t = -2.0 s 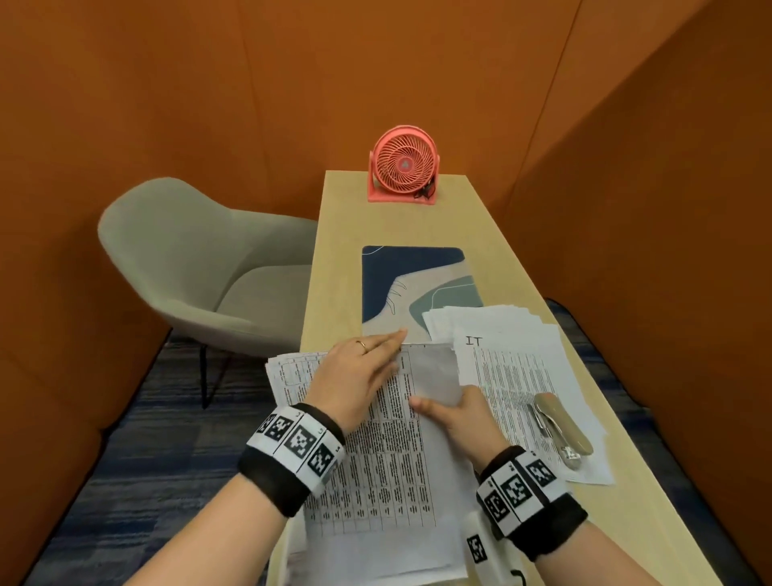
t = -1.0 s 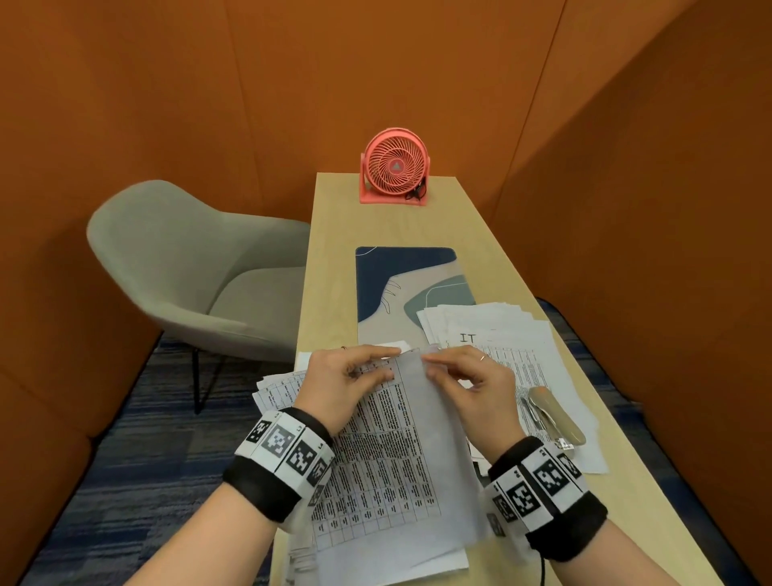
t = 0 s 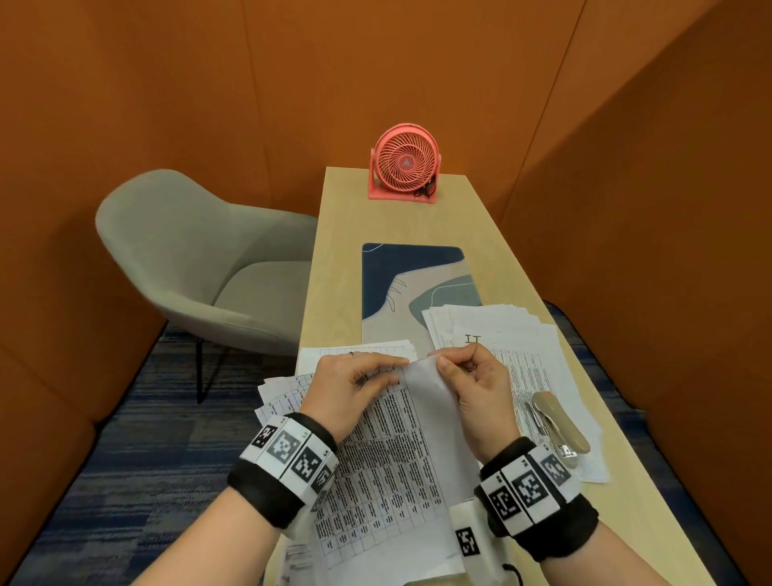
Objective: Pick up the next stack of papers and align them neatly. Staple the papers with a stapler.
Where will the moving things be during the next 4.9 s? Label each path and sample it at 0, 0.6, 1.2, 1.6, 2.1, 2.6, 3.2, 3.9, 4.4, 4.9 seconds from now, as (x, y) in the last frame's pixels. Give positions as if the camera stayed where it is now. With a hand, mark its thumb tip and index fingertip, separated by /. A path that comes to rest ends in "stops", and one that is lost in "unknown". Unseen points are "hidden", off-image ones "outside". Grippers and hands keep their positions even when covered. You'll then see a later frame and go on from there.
stack of printed sheets with a table: (381, 464) (393, 460) (384, 466) (380, 464) (381, 464) (401, 467) (399, 430) (393, 442) (400, 453) (410, 455)
left hand: (397, 375)/(405, 350) (405, 370)/(415, 339) (403, 375)/(410, 370) (403, 376)/(408, 369) (397, 371)/(403, 367) (418, 374)/(409, 388) (349, 387)/(321, 366) (416, 357)/(410, 310) (417, 364)/(420, 368) (426, 370)/(423, 380)
right hand: (437, 360)/(439, 361) (429, 371)/(425, 358) (433, 368)/(438, 374) (433, 369)/(439, 373) (423, 395)/(417, 393) (442, 394)/(435, 392) (448, 399)/(446, 399) (423, 410)/(422, 401) (455, 364)/(439, 370) (463, 371)/(452, 368)

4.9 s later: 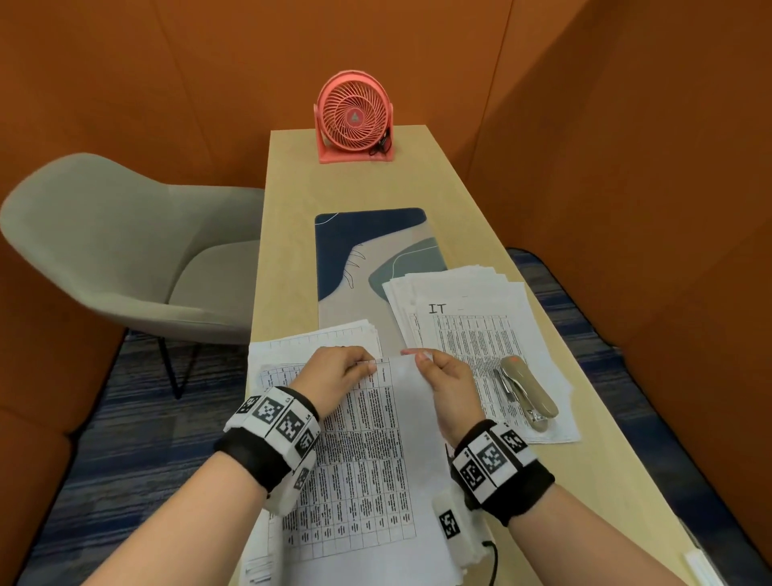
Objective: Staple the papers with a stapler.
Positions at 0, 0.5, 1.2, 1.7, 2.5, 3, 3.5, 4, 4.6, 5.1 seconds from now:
stack of printed sheets with a table: (359, 457) (363, 458) (361, 474) (358, 486) (331, 431) (322, 416) stops
beige stapler: (527, 389) (518, 385) (425, 336) (432, 344) (397, 402) (363, 401) (496, 375) (543, 391) (557, 378) (574, 335)
left hand: (374, 359)/(374, 368) (385, 358)/(385, 362) (393, 366)/(391, 368) (399, 377)/(397, 379) (321, 323)/(316, 305) (276, 429)/(252, 408) (375, 379)/(378, 362) (450, 389)/(436, 387) (445, 376)/(437, 364) (442, 389)/(438, 367)
right hand: (414, 355)/(400, 354) (515, 386)/(528, 389) (409, 348)/(432, 336) (405, 341)/(437, 303) (372, 399)/(379, 396) (343, 398)/(354, 406) (476, 368)/(485, 377) (525, 390)/(533, 390) (537, 374)/(544, 376) (547, 330)/(546, 323)

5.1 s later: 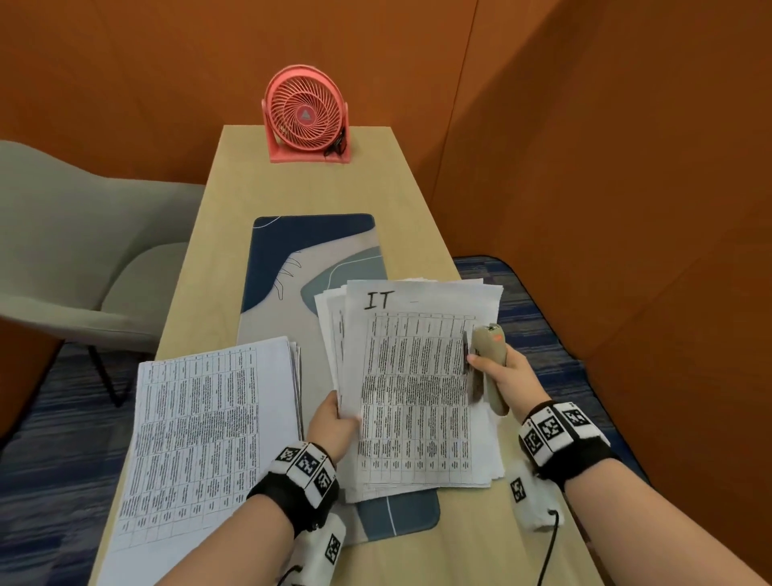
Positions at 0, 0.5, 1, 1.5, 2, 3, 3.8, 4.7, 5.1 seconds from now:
stack of printed sheets marked IT: (416, 387) (364, 414) (257, 462) (195, 493) (177, 508) (209, 484) (214, 502) hidden hidden
beige stapler: (490, 365) (429, 369) (272, 420) (210, 429) (196, 426) (188, 469) (258, 467) outside outside
left hand: (355, 418)/(355, 392) (308, 360)/(311, 344) (209, 407)/(215, 429) (160, 436)/(174, 454) (156, 431)/(175, 451) (184, 436)/(198, 462) (210, 461)/(214, 461) unknown
right hand: (468, 356)/(468, 348) (401, 379)/(404, 355) (252, 425)/(270, 388) (172, 440)/(205, 395) (141, 440)/(177, 375) (165, 477)/(167, 434) (206, 457)/(228, 435) outside outside

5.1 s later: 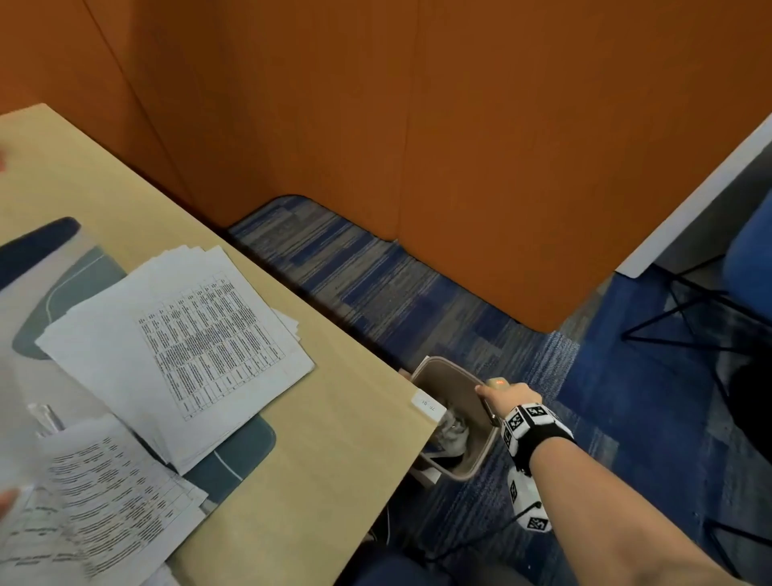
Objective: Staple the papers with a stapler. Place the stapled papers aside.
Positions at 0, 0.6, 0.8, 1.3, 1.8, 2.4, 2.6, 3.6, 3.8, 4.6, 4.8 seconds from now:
stack of printed sheets marked IT: hidden (44, 509) outside outside outside outside outside outside outside outside outside
beige stapler: (497, 394) (341, 318) (247, 369) hidden hidden hidden hidden hidden hidden (253, 383) (253, 383)
right hand: (476, 387)/(494, 397) (349, 329)/(350, 304) (271, 364)/(250, 330) outside outside outside outside outside outside outside outside

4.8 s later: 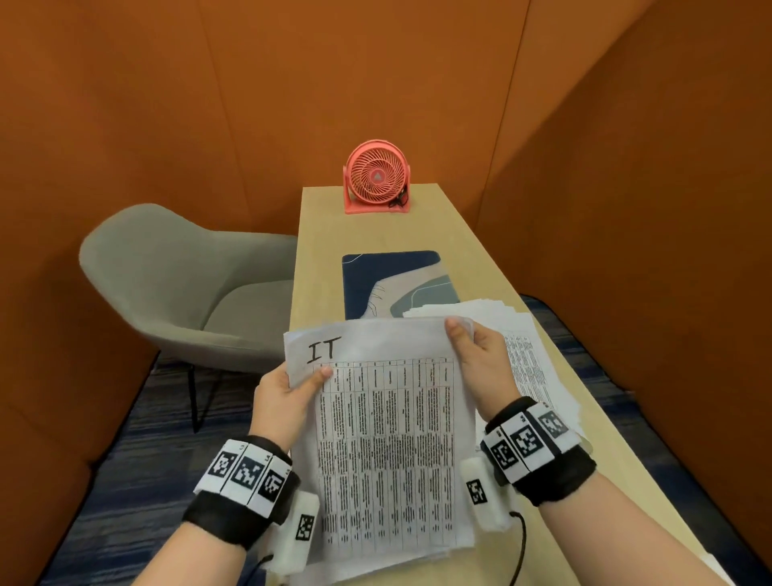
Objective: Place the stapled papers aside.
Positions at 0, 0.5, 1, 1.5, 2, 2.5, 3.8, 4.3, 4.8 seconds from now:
stack of printed sheets marked IT: (384, 440) (420, 466) (441, 457) (437, 420) (386, 312) (375, 372) (396, 382) (408, 443) (422, 453)
beige stapler: (561, 429) (561, 429) (561, 429) (561, 429) (561, 429) (561, 429) hidden hidden (538, 392)
left hand: (327, 365)/(326, 358) (407, 372)/(396, 319) (435, 377)/(430, 369) (397, 369)/(417, 303) (336, 325)/(342, 320) (330, 361)/(326, 347) (317, 344)/(266, 309) (373, 360)/(370, 374) (409, 359)/(409, 363)
right hand: (449, 315)/(432, 334) (459, 354)/(454, 375) (459, 349)/(454, 362) (440, 364)/(430, 368) (448, 333)/(470, 317) (418, 371)/(416, 358) (442, 352)/(434, 350) (510, 399)/(513, 385) (526, 397)/(544, 395)

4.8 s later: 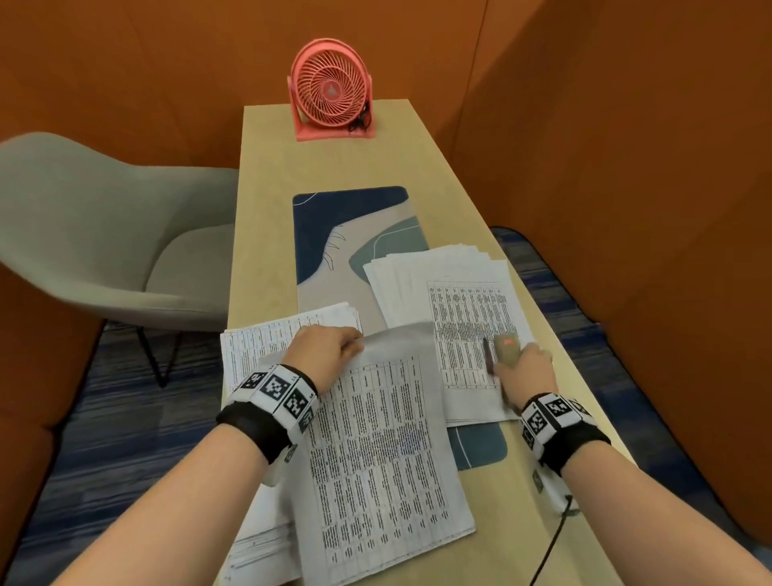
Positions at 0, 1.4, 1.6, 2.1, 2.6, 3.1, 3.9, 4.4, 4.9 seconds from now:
stack of printed sheets marked IT: (374, 447) (378, 468) (383, 458) (332, 407) (309, 414) (304, 401) stops
beige stapler: (509, 360) (427, 313) (433, 304) (394, 376) (349, 379) (419, 361) (526, 373) (524, 368) (528, 350)
left hand: (360, 336)/(362, 337) (380, 346)/(383, 348) (367, 342)/(371, 340) (297, 294)/(307, 299) (265, 415)/(230, 406) (307, 371)/(283, 338) (439, 360)/(416, 347) (421, 365)/(419, 336) (408, 369)/(419, 352)
right hand: (496, 364)/(516, 360) (406, 306)/(432, 264) (413, 302)/(453, 252) (371, 371)/(379, 369) (335, 372)/(341, 379) (408, 355)/(412, 363) (502, 369)/(514, 380) (498, 364)/(507, 376) (504, 345)/(513, 355)

